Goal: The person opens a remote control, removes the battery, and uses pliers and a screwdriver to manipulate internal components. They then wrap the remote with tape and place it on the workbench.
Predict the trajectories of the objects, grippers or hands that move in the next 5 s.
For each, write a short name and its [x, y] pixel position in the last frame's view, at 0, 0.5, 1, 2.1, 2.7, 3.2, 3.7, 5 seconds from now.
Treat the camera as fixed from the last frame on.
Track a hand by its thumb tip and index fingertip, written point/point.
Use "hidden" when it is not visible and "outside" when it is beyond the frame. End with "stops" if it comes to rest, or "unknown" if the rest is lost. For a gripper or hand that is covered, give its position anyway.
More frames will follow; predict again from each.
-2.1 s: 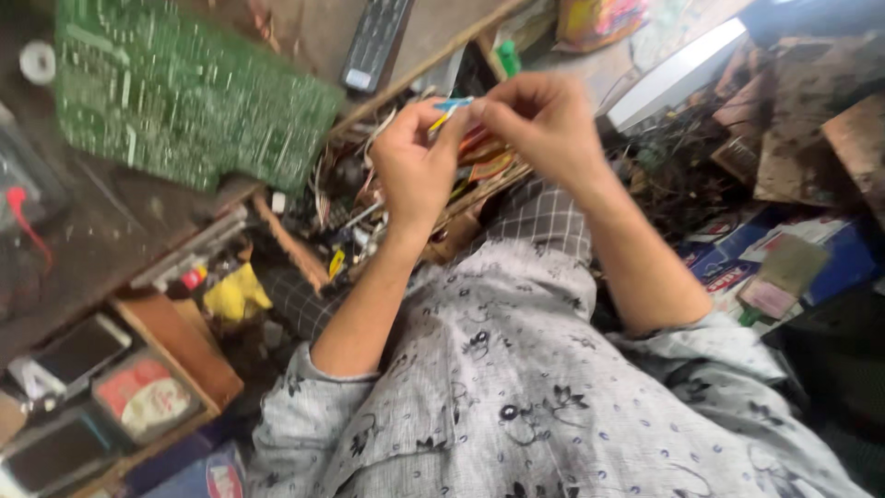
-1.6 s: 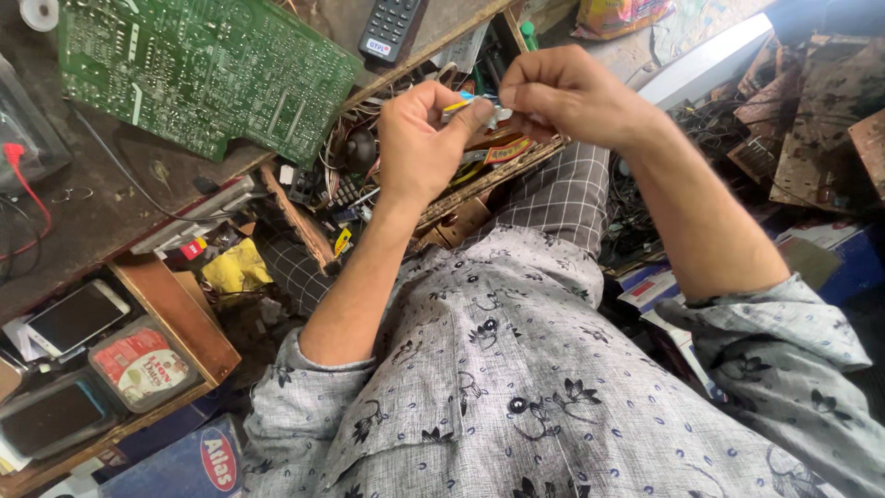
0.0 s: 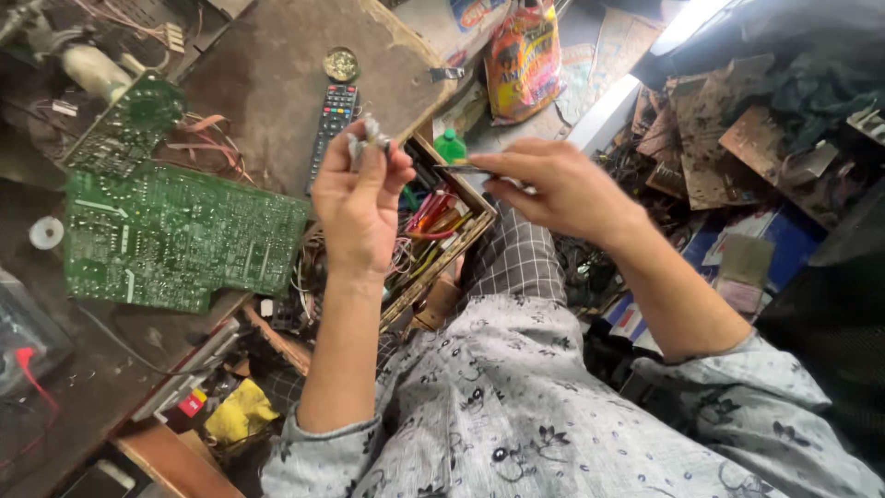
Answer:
small yellow, blue and white component: [368, 140] [398, 120] [478, 131] [481, 140] [484, 149] [488, 150] [493, 151] [478, 140]
red and yellow handled cutting pliers: [467, 170] [432, 252] [479, 250] [538, 234] [553, 148] [549, 147] [547, 146] [534, 146]
left hand: [372, 150]/[368, 128] [404, 134]/[403, 110] [480, 139]/[483, 124] [488, 146]/[488, 130] [492, 158]/[486, 138] [495, 160]/[486, 139] [499, 163]/[490, 148] [481, 149]/[483, 134]
right hand: [494, 184]/[477, 155] [449, 279]/[418, 205] [485, 287]/[471, 214] [530, 260]/[514, 196] [572, 182]/[544, 91] [565, 187]/[543, 88] [553, 192]/[539, 96] [554, 172]/[527, 168]

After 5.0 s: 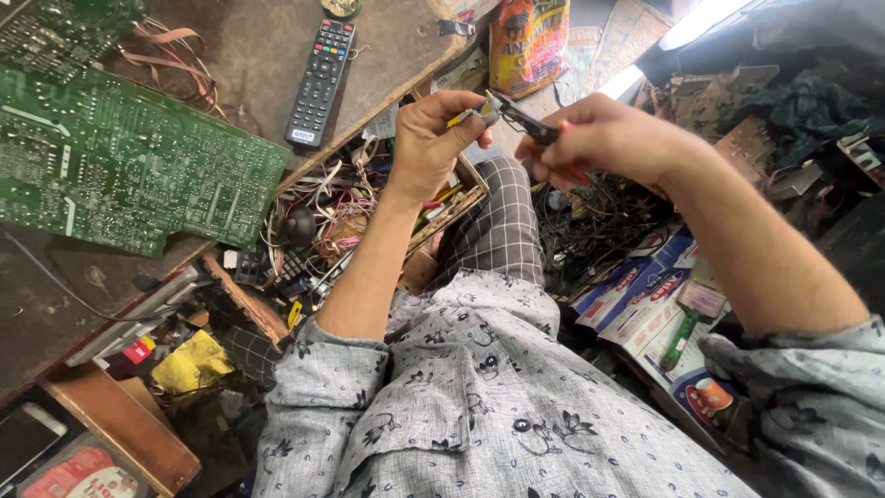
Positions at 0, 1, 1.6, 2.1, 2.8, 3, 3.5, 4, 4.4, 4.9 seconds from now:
small yellow, blue and white component: [478, 112] [459, 105] [472, 114] [477, 122] [299, 181] [331, 178] [404, 44] [313, 33] [314, 79] [316, 127]
red and yellow handled cutting pliers: [534, 127] [607, 59] [543, 122] [540, 137] [470, 173] [455, 181] [421, 199] [421, 199] [413, 192] [445, 180]
wooden drawer full of tools and wires: [346, 225] [346, 225] [346, 225] [346, 225] [346, 225] [368, 203] [389, 139] [252, 213] stops
left hand: [480, 122]/[484, 106] [449, 113]/[462, 98] [461, 122]/[475, 107] [477, 130]/[489, 116] [300, 185]/[303, 171] [334, 189]/[329, 169] [410, 63]/[411, 47] [338, 59]/[329, 51] [316, 108]/[308, 97] [346, 129]/[340, 108]
right hand: [552, 159]/[524, 150] [569, 124]/[570, 37] [532, 157]/[523, 67] [533, 172]/[518, 80] [457, 261]/[460, 250] [432, 252]/[434, 246] [366, 197]/[371, 190] [463, 197]/[467, 191] [416, 194]/[416, 192] [437, 171]/[451, 169]

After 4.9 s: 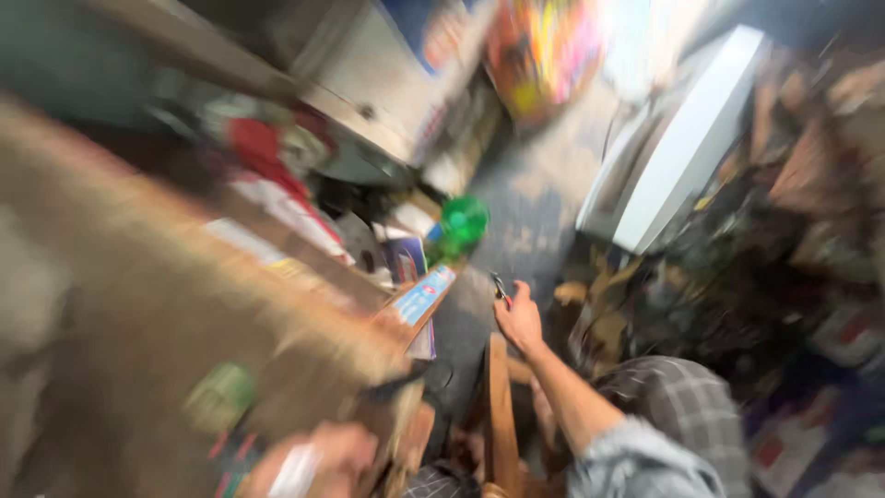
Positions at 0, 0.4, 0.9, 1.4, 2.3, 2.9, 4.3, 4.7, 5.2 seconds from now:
small yellow, blue and white component: [295, 470] outside outside outside outside outside outside outside outside
red and yellow handled cutting pliers: [503, 292] [571, 438] outside outside outside outside outside outside outside
left hand: [339, 423]/[319, 402] outside/[345, 490] outside outside outside outside outside outside outside
right hand: [489, 288]/[505, 273] [606, 476]/[582, 438] outside outside outside outside outside outside outside

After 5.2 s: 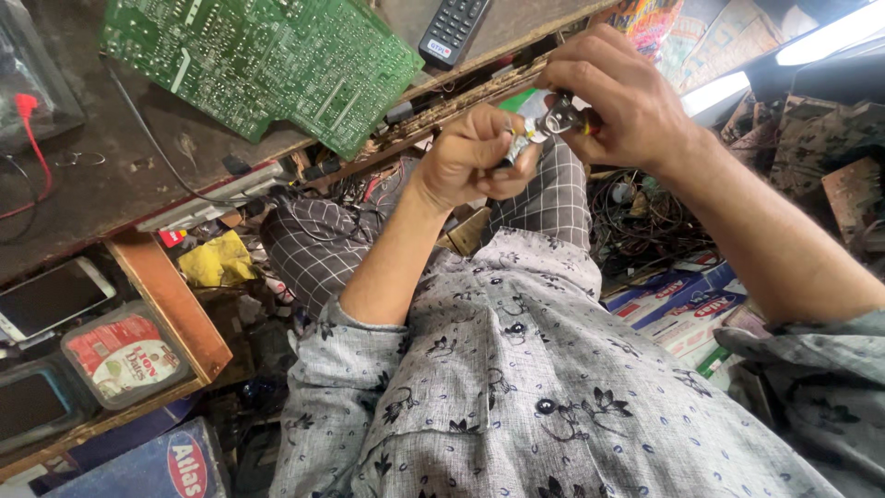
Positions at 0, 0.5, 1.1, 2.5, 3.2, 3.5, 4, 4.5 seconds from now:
small yellow, blue and white component: [524, 138] [525, 72] [518, 97] [474, 52] [552, 75] [583, 91] [628, 101] [595, 44]
red and yellow handled cutting pliers: [567, 118] [573, 88] [558, 112] hidden hidden hidden hidden hidden
black remote control: [455, 24] [455, 24] [455, 24] [455, 24] [455, 24] [455, 24] outside [490, 52]
left hand: [502, 136]/[517, 166] [535, 109]/[496, 60] [515, 112]/[506, 90] [457, 83]/[453, 63] [536, 99]/[549, 74] [510, 60]/outside [474, 15]/outside [459, 49]/[496, 36]
right hand: [563, 113]/[548, 77] [576, 101]/[580, 64] [542, 118]/[533, 86] outside [539, 102]/[530, 69] [575, 105]/[571, 87] [625, 123]/[632, 98] [600, 65]/[596, 31]

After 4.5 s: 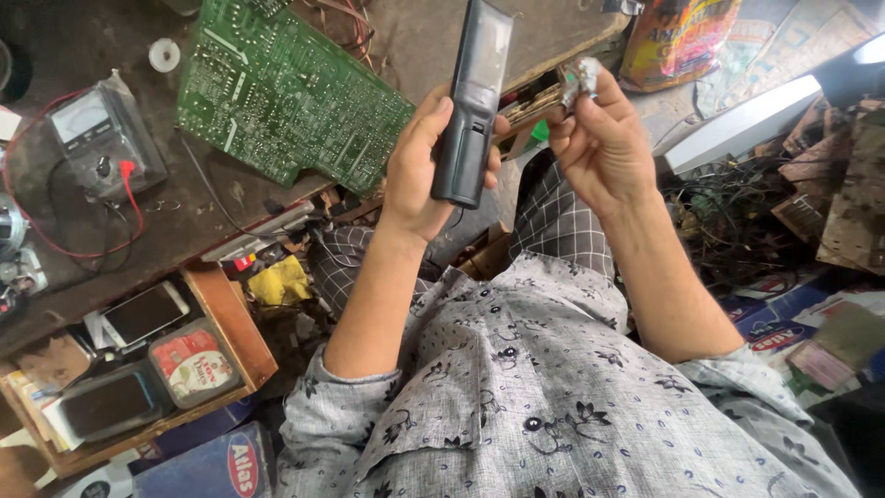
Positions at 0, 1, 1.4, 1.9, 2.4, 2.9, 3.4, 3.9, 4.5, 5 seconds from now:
small yellow, blue and white component: [578, 82] [510, 66] [516, 65] [491, 46] [497, 51] [562, 56] [685, 86] [634, 75] [319, 199] [209, 338]
black remote control: [474, 100] [500, 102] [497, 102] [499, 102] [484, 90] [482, 66] [495, 49] [481, 3] hidden hidden
left hand: [441, 102]/[478, 86] [459, 96]/[509, 75] [454, 91]/[513, 94] [446, 82]/[518, 85] [441, 79]/[505, 75] [430, 59]/[497, 81] [491, 82]/[475, 36] [497, 56]/[489, 10] [334, 223]/[302, 203] [211, 337]/[208, 336]
right hand: [584, 101]/[580, 69] [535, 60]/[540, 12] [536, 59]/[532, 12] [537, 43]/[524, 14] [524, 46]/outside [577, 59]/outside [684, 103]/[707, 47] [636, 106]/[646, 76] [340, 205]/[331, 205] [318, 269]/[290, 254]

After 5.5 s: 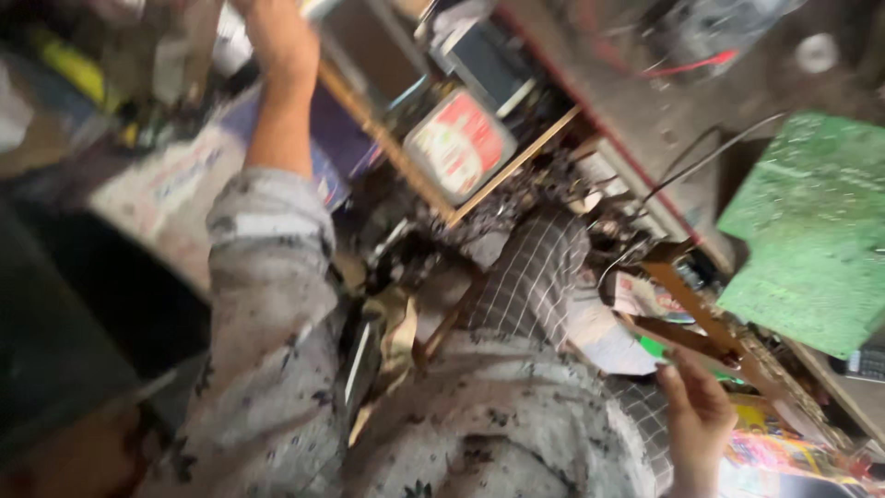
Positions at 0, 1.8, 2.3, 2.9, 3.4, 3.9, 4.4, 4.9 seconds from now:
black remote control: [866, 364] [866, 364] [866, 364] [866, 364] [866, 364] [866, 364] [824, 356] [842, 394]
roll of clear tape: hidden outside outside outside [609, 296] [664, 395] [606, 321] [547, 304]
wooden drawer full of tools and wires: [740, 353] [740, 353] [740, 353] [740, 353] [740, 353] [747, 366] [772, 413] [772, 413]
left hand: [305, 5]/outside outside unknown
right hand: [667, 373]/[676, 354] [560, 124]/[590, 141] [556, 129]/[589, 143] [549, 161]/[569, 154] [762, 466]/[762, 476] [728, 401]/[781, 385] [777, 406]/[841, 388] outside

